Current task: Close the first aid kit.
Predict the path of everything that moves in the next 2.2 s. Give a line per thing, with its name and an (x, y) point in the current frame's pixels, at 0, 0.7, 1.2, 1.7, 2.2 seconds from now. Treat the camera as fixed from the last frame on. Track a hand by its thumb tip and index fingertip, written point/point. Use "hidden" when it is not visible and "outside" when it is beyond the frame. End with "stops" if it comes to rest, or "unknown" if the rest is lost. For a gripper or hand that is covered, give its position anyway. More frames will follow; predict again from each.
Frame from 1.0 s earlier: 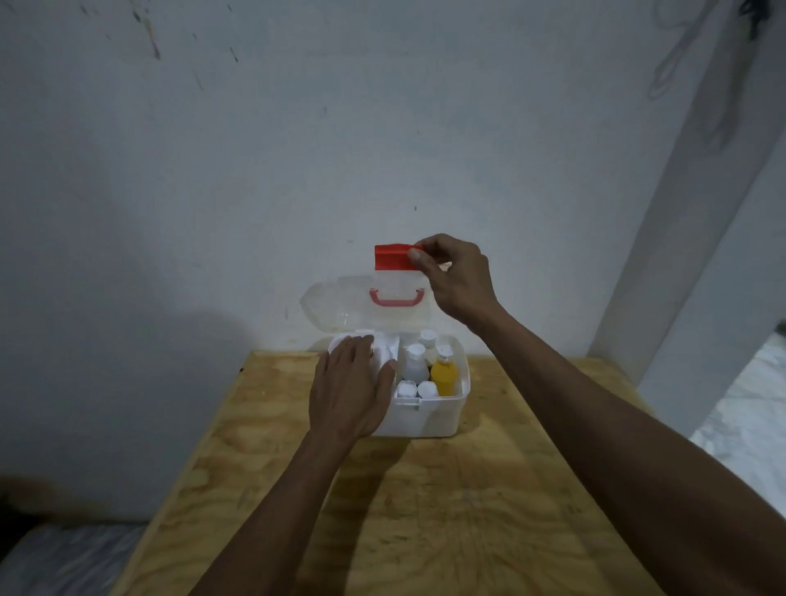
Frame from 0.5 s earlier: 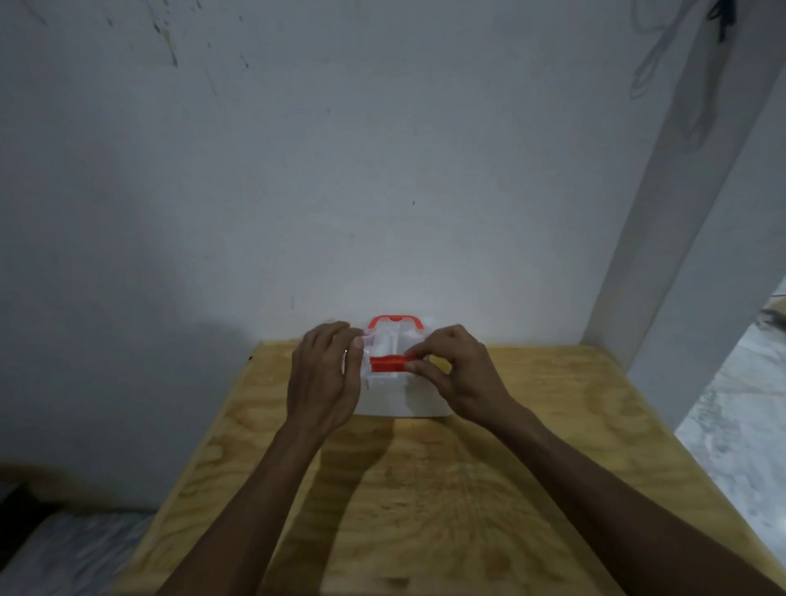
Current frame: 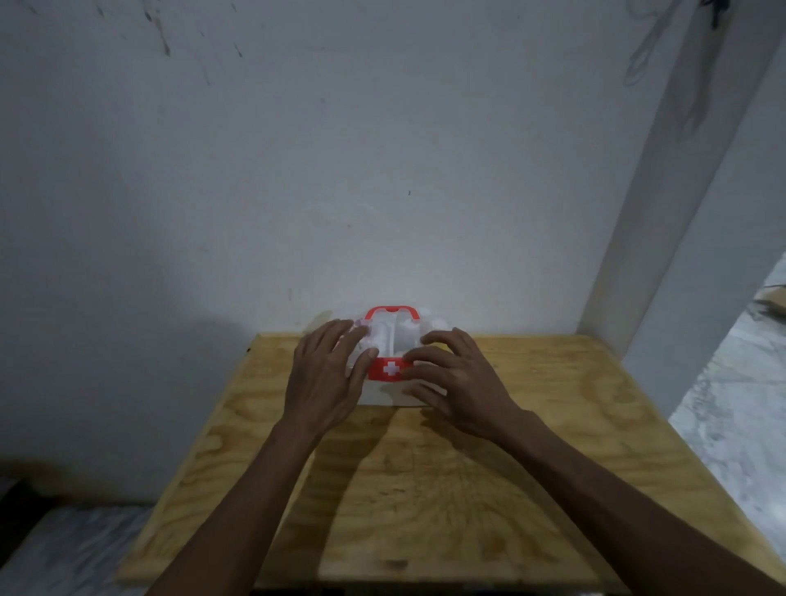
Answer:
clear first aid kit with red handle and latch: (392, 355) (391, 355) (390, 350) (384, 329) (384, 327)
left hand: (371, 351)/(362, 334) (382, 364)/(366, 329) (380, 357)/(356, 314) (374, 334)/(354, 298) (374, 332)/(354, 298)
right hand: (405, 384)/(402, 367) (403, 367)/(414, 327) (399, 356)/(423, 310) (392, 333)/(414, 293) (392, 333)/(414, 292)

